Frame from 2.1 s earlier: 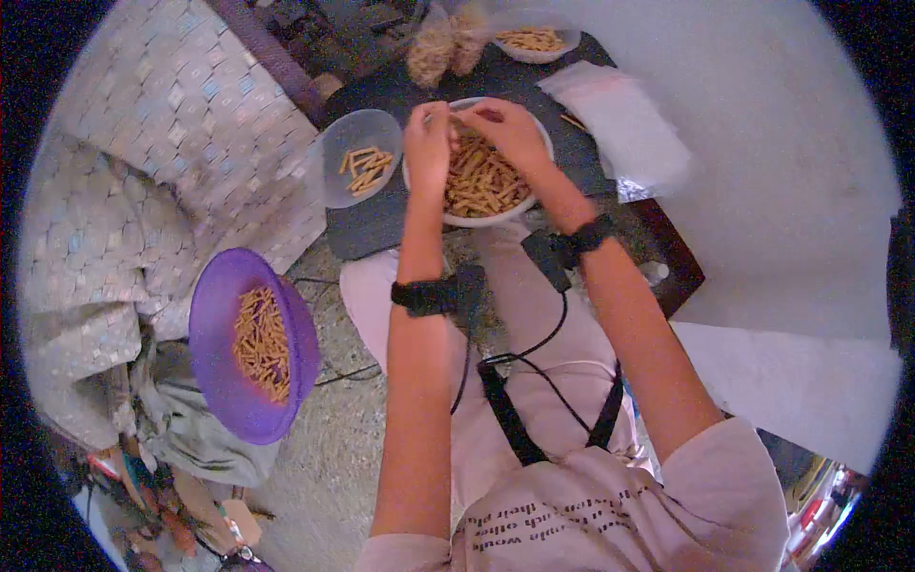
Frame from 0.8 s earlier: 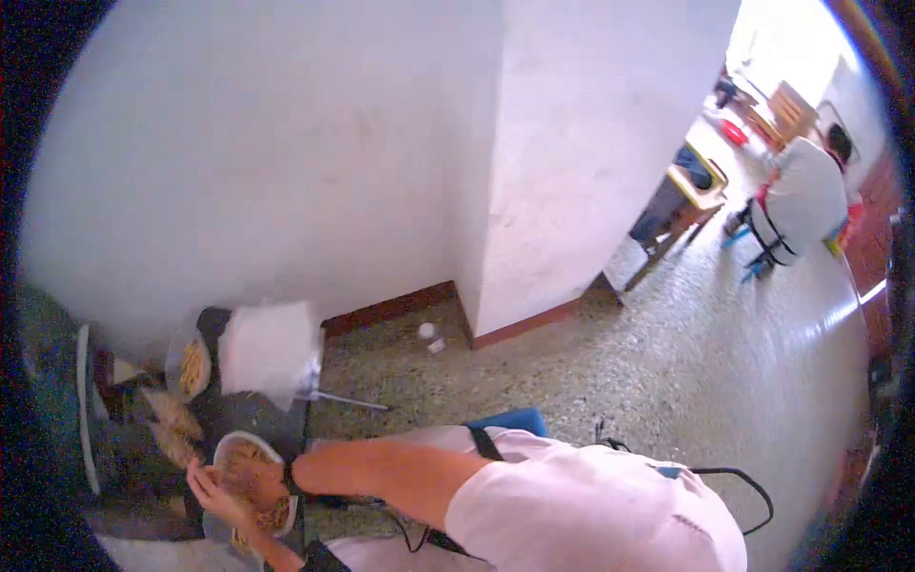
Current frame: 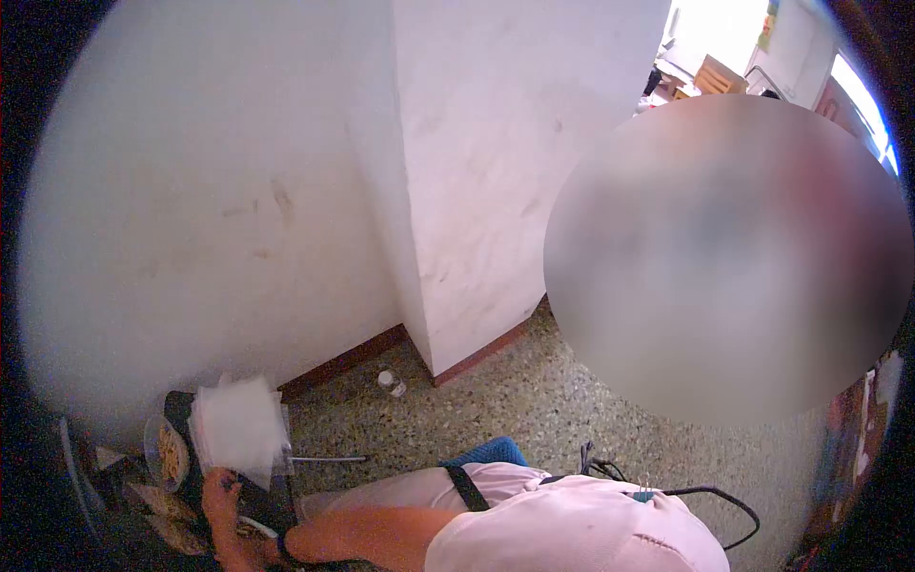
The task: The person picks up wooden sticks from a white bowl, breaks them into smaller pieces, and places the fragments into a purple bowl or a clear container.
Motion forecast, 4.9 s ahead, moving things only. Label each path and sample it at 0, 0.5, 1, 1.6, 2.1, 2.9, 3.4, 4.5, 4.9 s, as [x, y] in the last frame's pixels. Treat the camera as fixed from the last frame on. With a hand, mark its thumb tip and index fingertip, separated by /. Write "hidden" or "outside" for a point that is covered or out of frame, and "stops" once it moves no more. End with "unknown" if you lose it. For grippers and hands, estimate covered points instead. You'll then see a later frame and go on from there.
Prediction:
thin wooden stick: hidden hidden [207, 571] [216, 562] [216, 562] [217, 549] [190, 512] hidden hidden
left hand: [239, 491]/[228, 480] [208, 492]/[203, 484] outside outside/[215, 567] outside/[219, 568] [225, 565]/[226, 561] [237, 549]/[233, 548] [241, 543]/[236, 542] [220, 567]/[225, 564]
right hand: [242, 537]/[234, 529] [245, 570]/[234, 562] [226, 567]/[225, 564] [207, 555]/[207, 554] [209, 559]/[203, 554] [207, 550]/[203, 545] [182, 510]/[179, 511] [208, 541]/[205, 546] [208, 541]/[209, 548]

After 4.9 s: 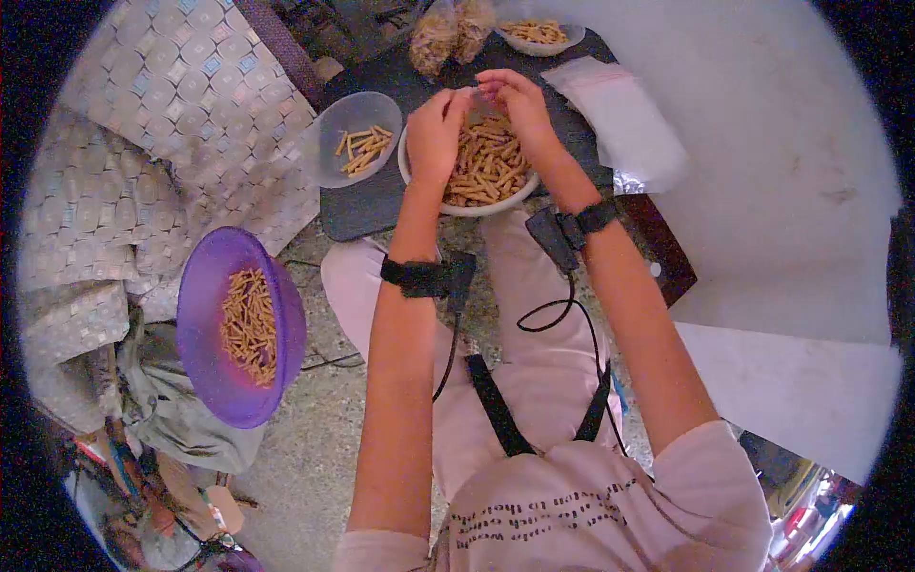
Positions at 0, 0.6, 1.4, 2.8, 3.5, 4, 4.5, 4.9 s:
short tan wooden stick: [475, 90] [441, 93] [342, 104] hidden hidden hidden hidden hidden
short tan wooden stick: hidden hidden hidden [470, 82] [384, 83] hidden hidden hidden
short tan wooden stick: hidden hidden hidden hidden hidden [441, 125] [464, 81] [446, 87]
left hand: [465, 92]/[462, 100] [424, 82]/[437, 88] [338, 117]/[336, 114] [465, 93]/[464, 84] [390, 88]/[384, 81] [359, 105]/[341, 96] [459, 94]/[457, 79] [449, 89]/[440, 74]
right hand: [495, 79]/[479, 79] [460, 100]/[457, 93] [438, 153]/[440, 132] [476, 81]/[473, 77] [442, 148]/[448, 124] [447, 134]/[445, 121] [474, 84]/[476, 78] [463, 92]/[460, 89]

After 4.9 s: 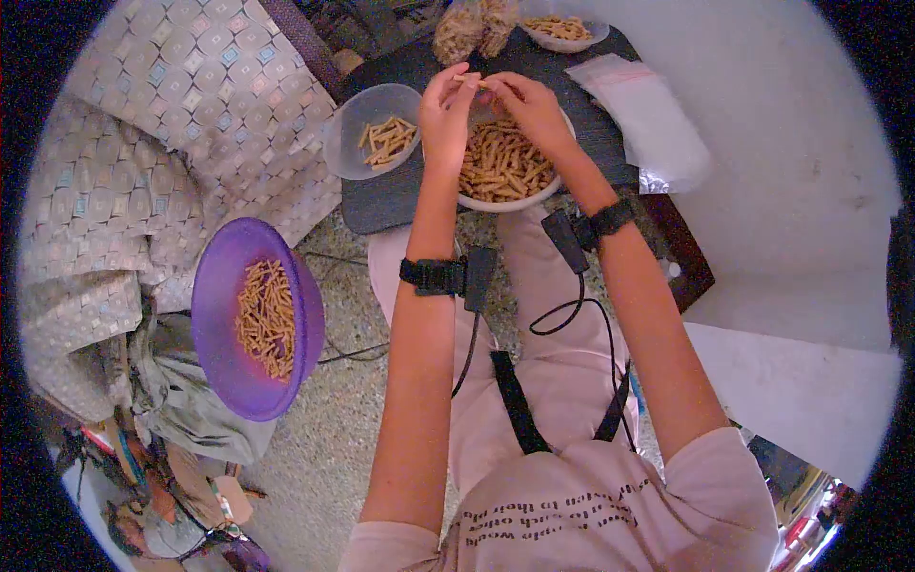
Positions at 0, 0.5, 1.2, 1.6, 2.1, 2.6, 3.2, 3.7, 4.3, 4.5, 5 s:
short tan wooden stick: [473, 80] [420, 86] hidden hidden hidden hidden hidden hidden hidden hidden hidden
short tan wooden stick: hidden hidden [483, 90] [500, 95] [445, 70] [432, 69] hidden hidden hidden hidden hidden
left hand: [477, 82]/[468, 66] [410, 84]/[404, 84] [473, 83]/[476, 77] [493, 85]/[496, 83] [449, 75]/[453, 76] [422, 76]/[412, 65] [399, 86]/[377, 77] [432, 77]/[425, 64] [458, 72]/[462, 67] [442, 86]/[439, 79] [454, 89]/[450, 82]
right hand: [491, 86]/[487, 82] [482, 99]/[487, 97] [491, 85]/[491, 89] [505, 72]/[511, 91] [490, 90]/[489, 91] [479, 139]/[475, 125] [470, 154]/[469, 129] [469, 153]/[469, 131] [491, 87]/[497, 87] [498, 92]/[505, 91] [498, 100]/[506, 95]

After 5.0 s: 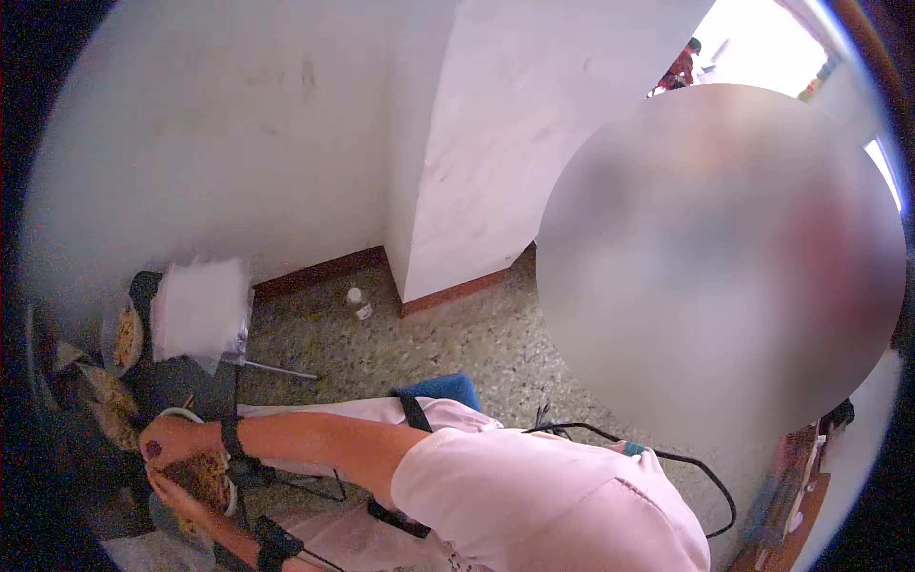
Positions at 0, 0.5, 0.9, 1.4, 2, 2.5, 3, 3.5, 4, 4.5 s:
short tan wooden stick: hidden hidden [143, 458] [141, 523] hidden hidden hidden hidden hidden hidden
short tan wooden stick: hidden hidden hidden hidden [162, 475] [146, 458] [149, 457] [146, 461] [143, 474] hidden
left hand: [152, 470]/[148, 463] [154, 452]/[151, 446] [146, 466]/[149, 460] [150, 528]/[142, 521] [140, 503]/[139, 473] [141, 474]/[138, 456] [147, 463]/[143, 456] [146, 467]/[147, 462] [143, 484]/[149, 480] [146, 507]/[137, 507]
right hand: [157, 469]/[154, 457] [147, 454]/[144, 448] [149, 455]/[150, 454] [199, 490]/[183, 478] [170, 476]/[162, 471] [147, 452]/[142, 451] [157, 463]/[150, 453] [143, 454]/[141, 454] [160, 457]/[155, 452] [178, 471]/[172, 457]

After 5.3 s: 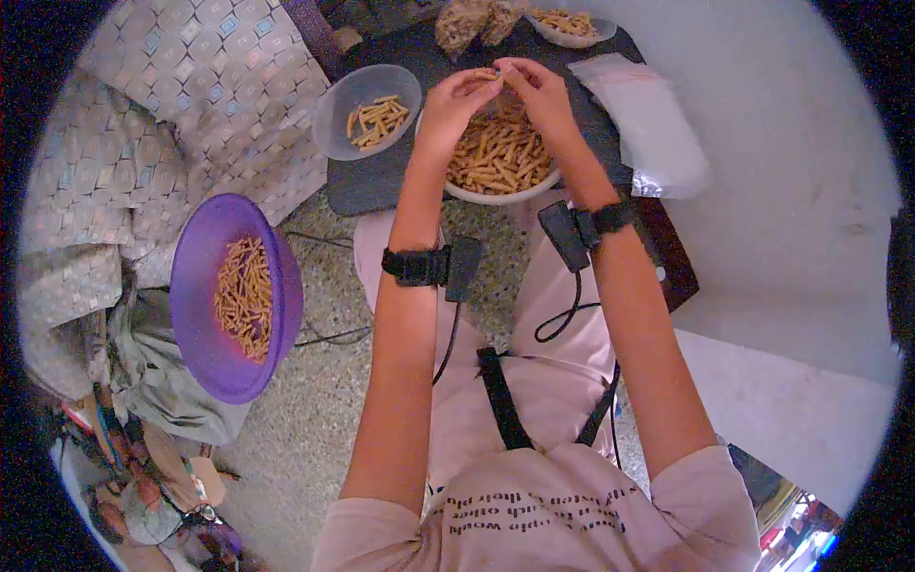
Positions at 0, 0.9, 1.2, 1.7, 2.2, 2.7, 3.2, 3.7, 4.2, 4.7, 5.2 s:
short tan wooden stick: [489, 74] [486, 75] [496, 79] [487, 87] [421, 64] hidden hidden hidden hidden hidden hidden
short tan wooden stick: hidden hidden hidden hidden hidden hidden hidden [514, 59] [458, 73] hidden hidden
left hand: [496, 87]/[494, 75] [495, 85]/[494, 75] [483, 76]/[484, 69] [475, 68]/[474, 65] [410, 60]/[408, 59] [396, 76]/[393, 62] [420, 72]/[425, 64] [471, 68]/[475, 65] [446, 61]/[449, 61] [397, 69]/[390, 58] [424, 67]/[429, 49]
right hand: [503, 67]/[498, 62] [503, 68]/[498, 64] [502, 69]/[497, 65] [490, 77]/[486, 71] [479, 104]/[472, 91] [482, 119]/[474, 108] [474, 127]/[472, 118] [509, 67]/[505, 65] [486, 94]/[486, 82] [467, 140]/[460, 129] [474, 100]/[475, 91]

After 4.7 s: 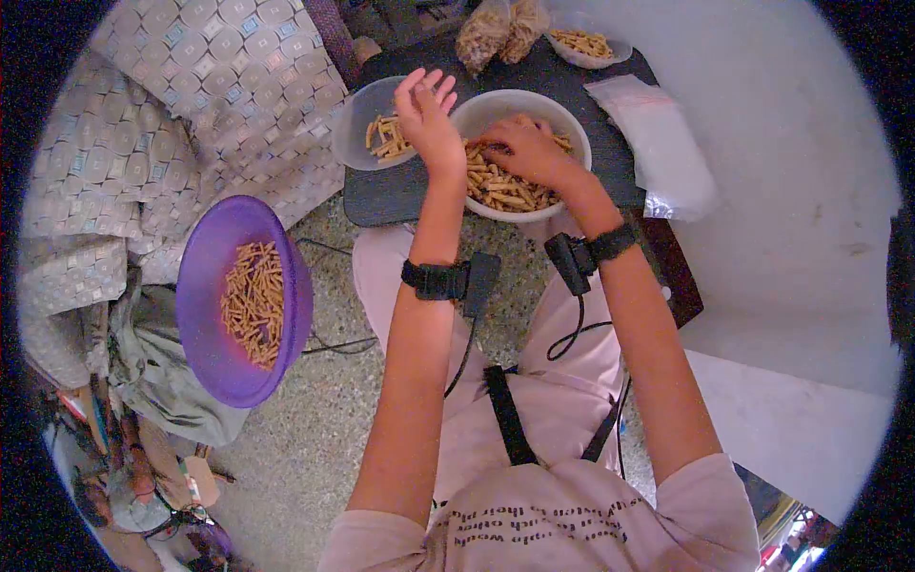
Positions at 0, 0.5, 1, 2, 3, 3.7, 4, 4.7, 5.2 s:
short tan wooden stick: hidden [483, 109] [503, 84] [519, 114] [497, 94] [518, 93] [506, 97] hidden hidden
short tan wooden stick: hidden hidden hidden hidden hidden hidden hidden [496, 109] [522, 87]
left hand: [423, 83]/[415, 71] [448, 82]/[454, 65] [505, 88]/[502, 78] [495, 84]/[491, 77] [472, 79]/[472, 79] [513, 92]/[513, 90] [491, 81]/[496, 84] [456, 92]/[464, 71] [506, 96]/[514, 88]
right hand: [487, 157]/[479, 146] [496, 118]/[497, 109] [515, 103]/[516, 88] [520, 93]/[517, 87] [510, 102]/[509, 101] [532, 89]/[535, 77] [520, 96]/[526, 88] [493, 116]/[497, 111] [527, 88]/[523, 90]

